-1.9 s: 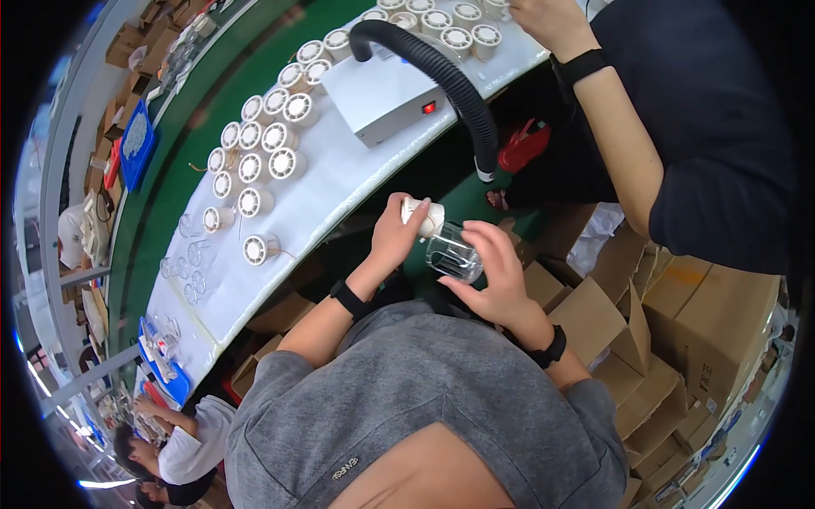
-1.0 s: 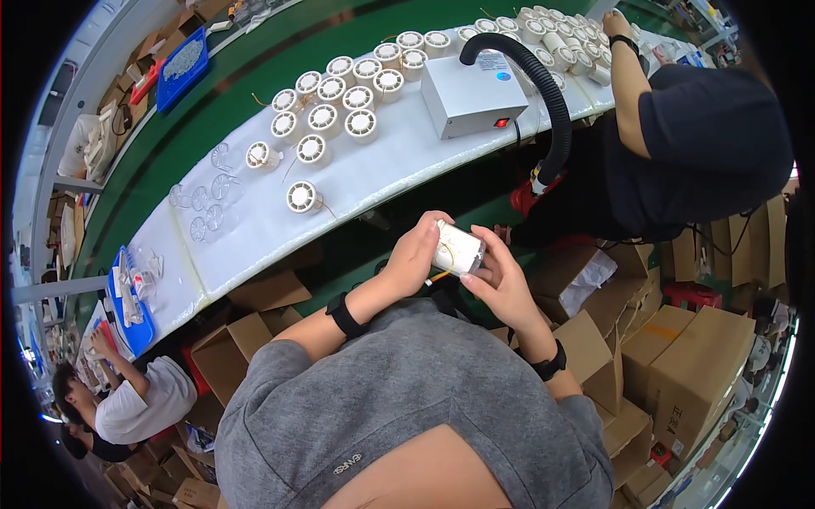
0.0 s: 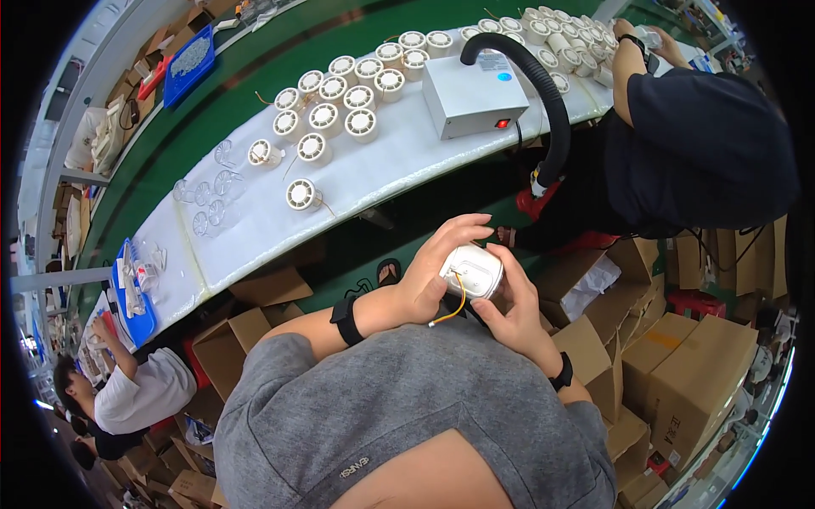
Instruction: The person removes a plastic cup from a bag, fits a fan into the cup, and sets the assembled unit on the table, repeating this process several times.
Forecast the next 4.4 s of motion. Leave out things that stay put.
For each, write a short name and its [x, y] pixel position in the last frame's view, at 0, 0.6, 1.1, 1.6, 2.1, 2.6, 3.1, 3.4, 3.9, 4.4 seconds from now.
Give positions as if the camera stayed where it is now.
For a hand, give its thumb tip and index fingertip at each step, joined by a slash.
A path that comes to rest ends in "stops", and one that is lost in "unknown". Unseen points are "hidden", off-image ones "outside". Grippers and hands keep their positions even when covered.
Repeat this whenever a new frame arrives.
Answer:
white fan with wire: [471, 271] [355, 166] [351, 160] stops
clear plastic cup: [474, 274] [355, 164] [349, 158] stops
white fan with wire: [265, 154] [265, 154] [275, 148] [242, 170] [297, 287] [292, 292] [422, 263] [430, 260] [494, 211] [508, 225]
clear plastic cup: [227, 183] [227, 183] [227, 183] [227, 183] [227, 183] [254, 183] [518, 222] [498, 215] [534, 272] [546, 313]
left hand: [435, 276]/[484, 227] [236, 214]/[234, 205] [285, 148]/[272, 140] [220, 161]/[247, 159] [271, 277]/[294, 271] [268, 286]/[287, 278] [409, 237]/[421, 249] [414, 233]/[426, 247] [484, 195]/[494, 209] [502, 207]/[511, 221]
right hand: [472, 301]/[490, 245] [356, 179]/[356, 144] [430, 215]/[431, 192] [407, 215]/[404, 197] [260, 190]/[236, 173] [255, 153]/[255, 163] [529, 216]/[514, 211] [512, 205]/[498, 205] [548, 261]/[540, 260] [564, 307]/[556, 302]

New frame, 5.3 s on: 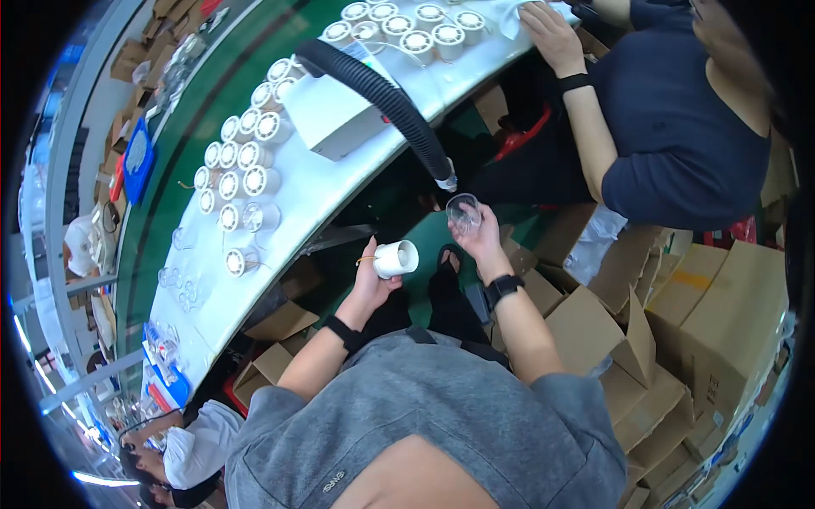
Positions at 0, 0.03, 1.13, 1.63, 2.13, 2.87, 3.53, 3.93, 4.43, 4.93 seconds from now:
white fan with wire: [396, 258] [389, 261] [384, 226] [370, 250] [380, 280] [385, 295] [365, 306] [260, 272] [282, 232] [276, 220]
clear plastic cup: [463, 213] [461, 208] [402, 269] [407, 253] [400, 289] [389, 300] [368, 308] [264, 267] [287, 226] [280, 217]
white fan in clear cup: [242, 261] [242, 261] [242, 261] [242, 261] [242, 261] [242, 261] [242, 261] [242, 261] [256, 254] [229, 276]
left hand: [379, 237]/[398, 245] [371, 240]/[392, 248] [401, 229]/[380, 210] [360, 234]/[364, 229] [356, 257]/[381, 254] [328, 295]/[385, 256] [304, 303]/[362, 255] [231, 294]/[243, 264] [272, 263]/[248, 240] [245, 280]/[224, 264]
right hand: [482, 206]/[463, 208] [476, 198]/[457, 201] [387, 268]/[402, 243] [408, 240]/[413, 221] [406, 295]/[399, 256] [396, 317]/[395, 264] [371, 318]/[369, 275] [267, 267]/[265, 237] [293, 227]/[293, 198] [284, 227]/[269, 182]

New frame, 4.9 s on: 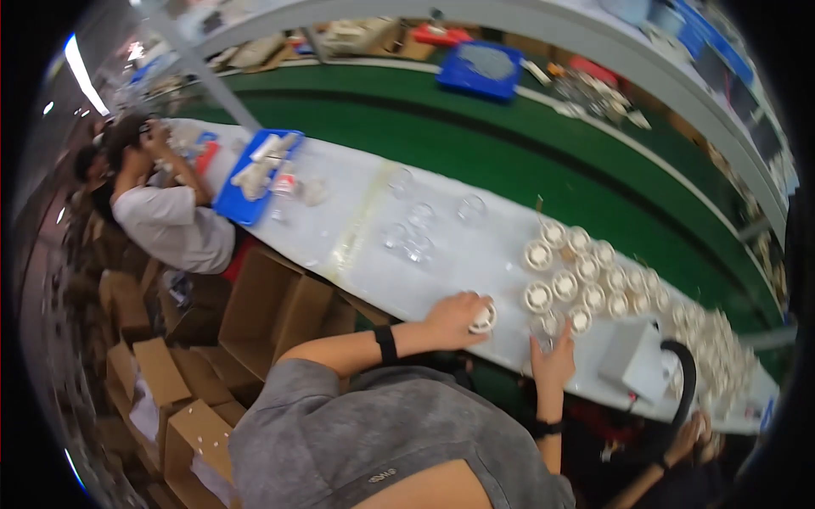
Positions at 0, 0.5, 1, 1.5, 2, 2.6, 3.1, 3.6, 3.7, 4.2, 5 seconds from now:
white fan with wire: [548, 326] [548, 319] [539, 171] [469, 136] stops
clear plastic cup: [549, 324] [549, 318] [539, 169] [471, 132] stops
white fan with wire: [545, 344] [554, 273] [554, 180] [482, 155] stops
clear plastic cup: [546, 344] [555, 272] [555, 177] [482, 152] stops
white fan in clear cup: [480, 317] [479, 269] [459, 127] [441, 131] [423, 134] stops
white fan with wire: [537, 298] [537, 298] [537, 298] [537, 298] [537, 296] [440, 265] [416, 304] [517, 390] [522, 406] [549, 410] [551, 436]
clear plastic cup: [471, 210] [471, 210] [471, 210] [471, 210] [471, 210] [471, 210] [496, 268] [557, 444] [568, 434] [560, 444] [538, 496]
left hand: [484, 337]/[488, 303] [484, 296]/[488, 251] [464, 147]/[463, 120] [470, 144]/[465, 118] [532, 308]/[541, 280] [424, 245]/[452, 261] [401, 278]/[427, 282] [524, 368]/[529, 390] [530, 385]/[532, 407] [558, 395]/[554, 410] [564, 427]/[555, 431]
right hand: [532, 343]/[571, 319] [536, 326]/[572, 310] [550, 196]/[577, 174] [508, 140]/[531, 119] [570, 344]/[580, 326] [497, 254]/[511, 228] [517, 252]/[493, 246] [561, 453]/[559, 435] [573, 444]/[571, 428] [574, 447]/[566, 440] [549, 499]/[547, 490]

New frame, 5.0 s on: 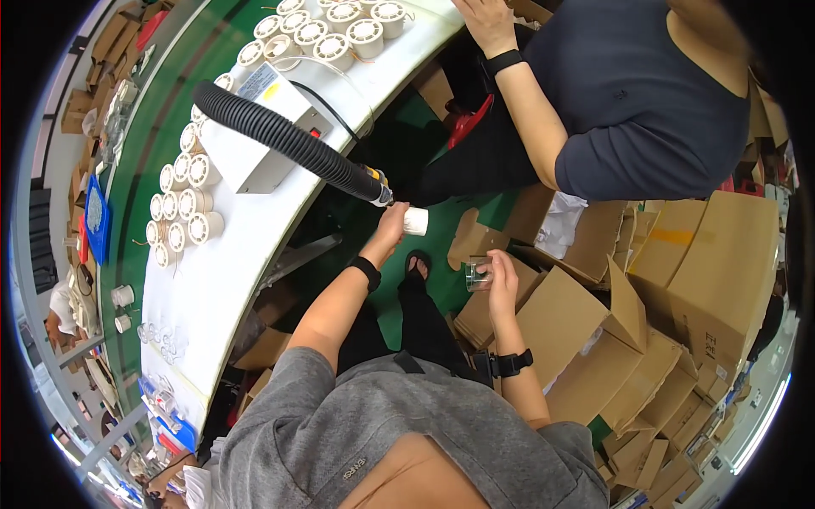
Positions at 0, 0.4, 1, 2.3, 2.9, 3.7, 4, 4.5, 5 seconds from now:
white fan with wire: [414, 221] [376, 251] [300, 301] [284, 288] [282, 273] [309, 328] [319, 334] [322, 342] [278, 352]
clear plastic cup: [480, 274] [438, 251] [309, 313] [328, 310] [325, 325] [324, 339] [324, 339] [324, 346] [279, 357]
left hand: [405, 204]/[409, 215] [360, 244]/[367, 236] [276, 301]/[283, 289] [278, 305]/[267, 284] [255, 286]/[265, 270] [271, 315]/[298, 301] [270, 316]/[314, 315] [271, 326]/[314, 318] [230, 355]/[246, 317]
right hand: [497, 257]/[487, 253] [463, 237]/[441, 227] [314, 334]/[301, 298] [330, 331]/[338, 294] [326, 347]/[331, 309] [326, 368]/[318, 315] [326, 373]/[317, 322] [325, 386]/[312, 335] [287, 385]/[261, 342]

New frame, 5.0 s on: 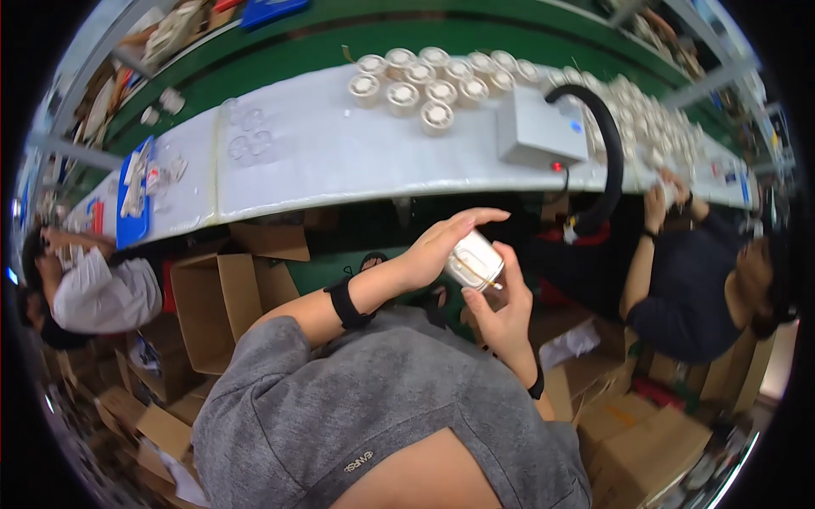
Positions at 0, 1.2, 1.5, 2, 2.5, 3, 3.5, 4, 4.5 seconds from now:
white fan with wire: [472, 260] [345, 136] [325, 118] stops
clear plastic cup: [476, 263] [344, 133] [323, 115] stops
white fan with wire: [364, 89] [321, 99] [221, 197] [342, 204] [515, 258] [526, 264] [511, 252] [462, 247] [494, 243]
clear plastic cup: [260, 143] [260, 143] [265, 145] [442, 181] [542, 363] [546, 374] [544, 325] [523, 252] [548, 279]
left hand: [473, 224]/[501, 218] [311, 111]/[324, 91] [183, 202]/[222, 174] [276, 159]/[359, 171] [512, 239]/[523, 261] [531, 245]/[528, 257] [509, 234]/[516, 247] [458, 228]/[471, 242] [503, 244]/[492, 222]
right hand: [465, 288]/[495, 242] [405, 107]/[405, 100] [278, 159]/[274, 129] [469, 169]/[421, 165] [559, 362]/[543, 339] [559, 374]/[550, 353] [562, 336]/[550, 314] [537, 251]/[525, 245] [538, 277]/[560, 274]

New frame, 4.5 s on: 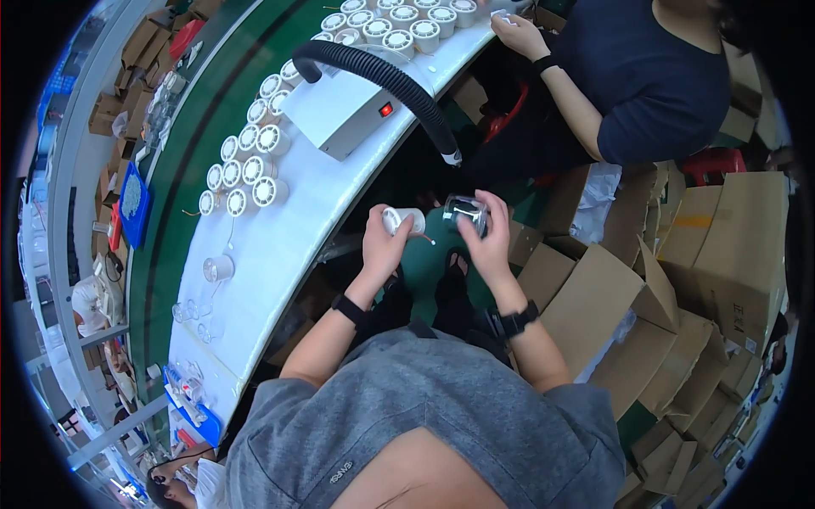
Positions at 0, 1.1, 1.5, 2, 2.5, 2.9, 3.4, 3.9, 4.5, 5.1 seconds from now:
white fan with wire: [404, 223] [427, 256] [438, 267] [440, 285] [358, 279] [228, 250] [219, 242] stops
clear plastic cup: [465, 215] [431, 262] [442, 274] [442, 293] [354, 283] [223, 253] [215, 241] stops
white fan with wire: [210, 202] [210, 202] [210, 202] [210, 202] [210, 202] [210, 202] [214, 200] [278, 262] [317, 295] [322, 323]
left hand: [409, 218]/[387, 208] [395, 225]/[426, 226] [396, 254]/[439, 223] [397, 314]/[437, 230] [316, 275]/[357, 238] [233, 315]/[245, 300] [213, 325]/[219, 315] [259, 255]/[280, 249] [297, 291]/[315, 281] [301, 316]/[321, 309]
right hand: [459, 219]/[478, 193] [447, 284]/[452, 234] unknown

